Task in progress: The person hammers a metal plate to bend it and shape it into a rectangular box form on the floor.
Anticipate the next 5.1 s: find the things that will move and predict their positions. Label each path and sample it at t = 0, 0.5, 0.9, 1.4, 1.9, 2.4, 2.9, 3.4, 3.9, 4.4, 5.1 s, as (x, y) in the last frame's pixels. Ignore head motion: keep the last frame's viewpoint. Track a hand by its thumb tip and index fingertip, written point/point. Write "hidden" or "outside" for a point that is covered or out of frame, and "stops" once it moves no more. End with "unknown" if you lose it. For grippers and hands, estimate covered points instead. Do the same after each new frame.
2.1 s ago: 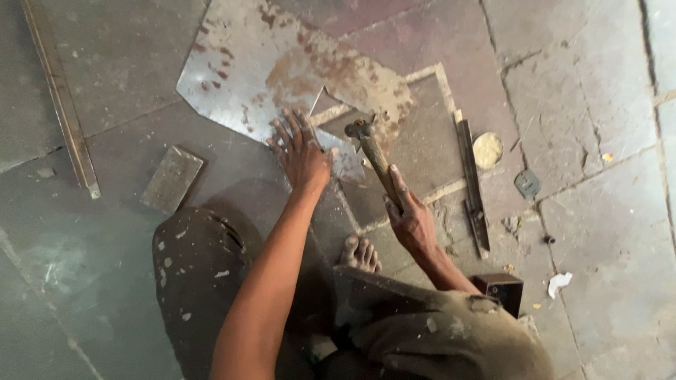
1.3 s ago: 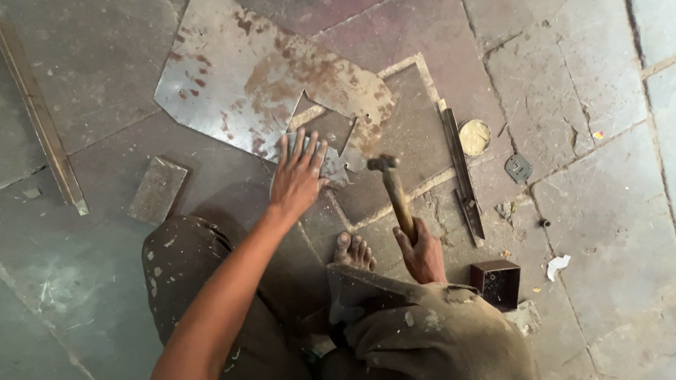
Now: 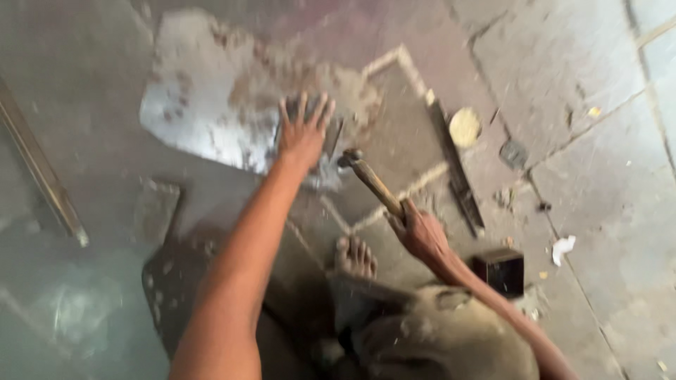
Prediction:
rusty metal plate with rectangular cutout: (251, 101) (249, 95) (251, 94) (266, 103) (308, 82) (310, 181) (289, 172) (323, 112) (315, 100) (331, 92) (308, 89)
wooden-handled ball-peen hammer: (375, 186) (390, 139) (377, 136) (400, 174) (437, 204) (426, 144) (379, 154) (419, 190) (380, 211) (364, 199) (382, 129)
left hand: (318, 140)/(337, 93) (312, 135)/(332, 99) (323, 128)/(333, 97) (290, 199)/(297, 140) (356, 1)/(328, 5) (307, 108)/(279, 60) (329, 187)/(337, 131) (322, 118)/(284, 84) (276, 151)/(243, 140) (302, 160)/(283, 159) (256, 148)/(247, 152)
right hand: (391, 215)/(403, 208) (401, 171)/(411, 171) (396, 173)/(408, 171) (409, 205)/(420, 203) (441, 241)/(439, 248) (444, 185)/(469, 154) (403, 177)/(409, 148) (418, 232)/(437, 201) (389, 227)/(383, 202) (379, 222)/(374, 206) (378, 172)/(391, 134)

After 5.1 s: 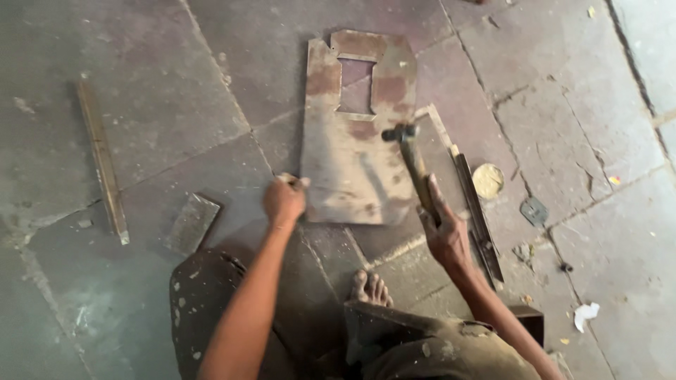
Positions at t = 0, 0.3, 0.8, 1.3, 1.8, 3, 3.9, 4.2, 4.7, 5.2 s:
rusty metal plate with rectangular cutout: (357, 132) (325, 141) (326, 151) (345, 148) (373, 192) (333, 197) (328, 192) stops
wooden-handled ball-peen hammer: (416, 174) (390, 67) (344, 73) (425, 247) (379, 252) stops
left hand: (304, 179)/(295, 182) (286, 131)/(273, 114) (298, 136)/(293, 81) (346, 186)/(347, 131) (369, 238)/(373, 184) (370, 107)/(367, 97) (378, 98)/(376, 87) (377, 97)/(375, 86) (379, 98)/(376, 87) (388, 120)/(380, 86)
right hand: (419, 210)/(433, 177) (390, 115)/(406, 70) (354, 101)/(356, 67) (466, 277)/(470, 259) (531, 349)/(535, 342) (416, 142)/(412, 138) (389, 111)/(374, 108) (390, 110)/(375, 107) (392, 111)/(374, 107) (403, 143)/(387, 136)

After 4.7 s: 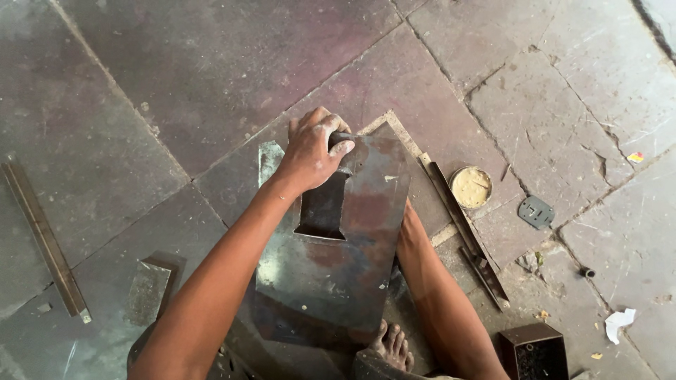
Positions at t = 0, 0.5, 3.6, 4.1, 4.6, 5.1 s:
rusty metal plate with rectangular cutout: (322, 248) (323, 251) (310, 231) (303, 231) (288, 221) (319, 217)
left hand: (351, 147)/(346, 135) (365, 168)/(350, 133) unknown
right hand: (375, 147)/(356, 145) (393, 180)/(376, 175) (382, 320)/(376, 313) (381, 320)/(375, 316) (409, 312)/(394, 315) (387, 284)/(408, 265)

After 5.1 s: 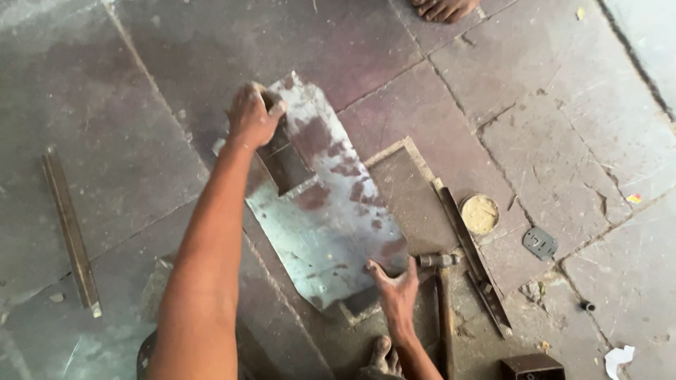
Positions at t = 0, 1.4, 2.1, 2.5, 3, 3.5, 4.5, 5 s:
rusty metal plate with rectangular cutout: (312, 201) (337, 222) (340, 207) stops
long dark angled metal strip: (471, 251) (471, 251) (481, 223) (488, 197) (371, 173) (365, 174) (366, 199) (363, 197)
left hand: (285, 103)/(263, 90) (360, 218)/(352, 160) (358, 204)/(355, 140) (362, 204)/(357, 140) (362, 204)/(353, 136) (359, 198)/(358, 133) (359, 205)/(352, 142) (356, 201)/(348, 147)
right hand: (369, 264)/(389, 251) (399, 297)/(396, 289) (505, 269)/(509, 266) (493, 255)/(502, 234) (381, 216)/(382, 185) (371, 219)/(372, 187) (368, 222)/(370, 203) (361, 220)/(366, 201)

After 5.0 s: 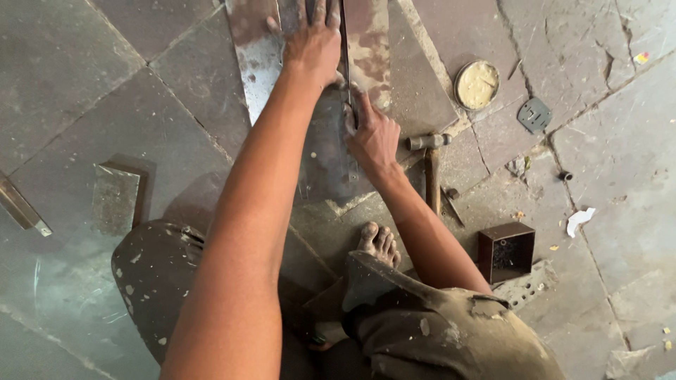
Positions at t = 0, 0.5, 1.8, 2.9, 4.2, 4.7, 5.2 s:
wooden-handled ball-peen hammer: (432, 182) (434, 182) (394, 199) (394, 201) (633, 317) (602, 321) (484, 245)
long dark angled metal strip: (348, 79) (344, 74) (339, 80) (341, 83) (345, 66) (343, 65) (345, 53)
left hand: (340, 84)/(332, 3) (344, 103)/(336, 24) (335, 125)/(334, 52) (334, 123)/(333, 51) (331, 72)/(337, 34) (334, 60)/(336, 20) (329, 67)/(339, 13)
right hand: (345, 109)/(354, 85) (426, 202)/(452, 184) (410, 227)/(416, 208) (407, 225)/(414, 207) (438, 233)/(447, 218) (432, 237)/(434, 231) (402, 225)/(408, 214)

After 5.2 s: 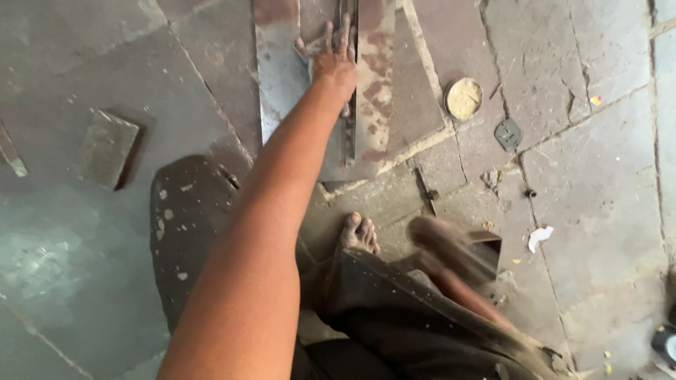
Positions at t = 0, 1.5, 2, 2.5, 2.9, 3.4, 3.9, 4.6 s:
rusty metal plate with rectangular cutout: (322, 76) (347, 66) (344, 63) (342, 74) (360, 75) (352, 68) (346, 69) (339, 98)
wooden-handled ball-peen hammer: (459, 253) (366, 130) (364, 136) (428, 83) (440, 66) stops
long dark angled metal strip: (352, 69) (346, 69) (353, 63) (347, 85) (354, 98) (356, 94) (352, 99) (342, 133)
left hand: (337, 78)/(351, 34) outside outside outside outside outside (303, 5)/outside (363, 92)/(373, 26)
right hand: (388, 230)/(394, 220) (351, 155)/(368, 145) (342, 159)/(360, 148) (423, 94)/(432, 83) (383, 1)/outside outside (383, 5)/(383, 7) (389, 53)/(398, 40)

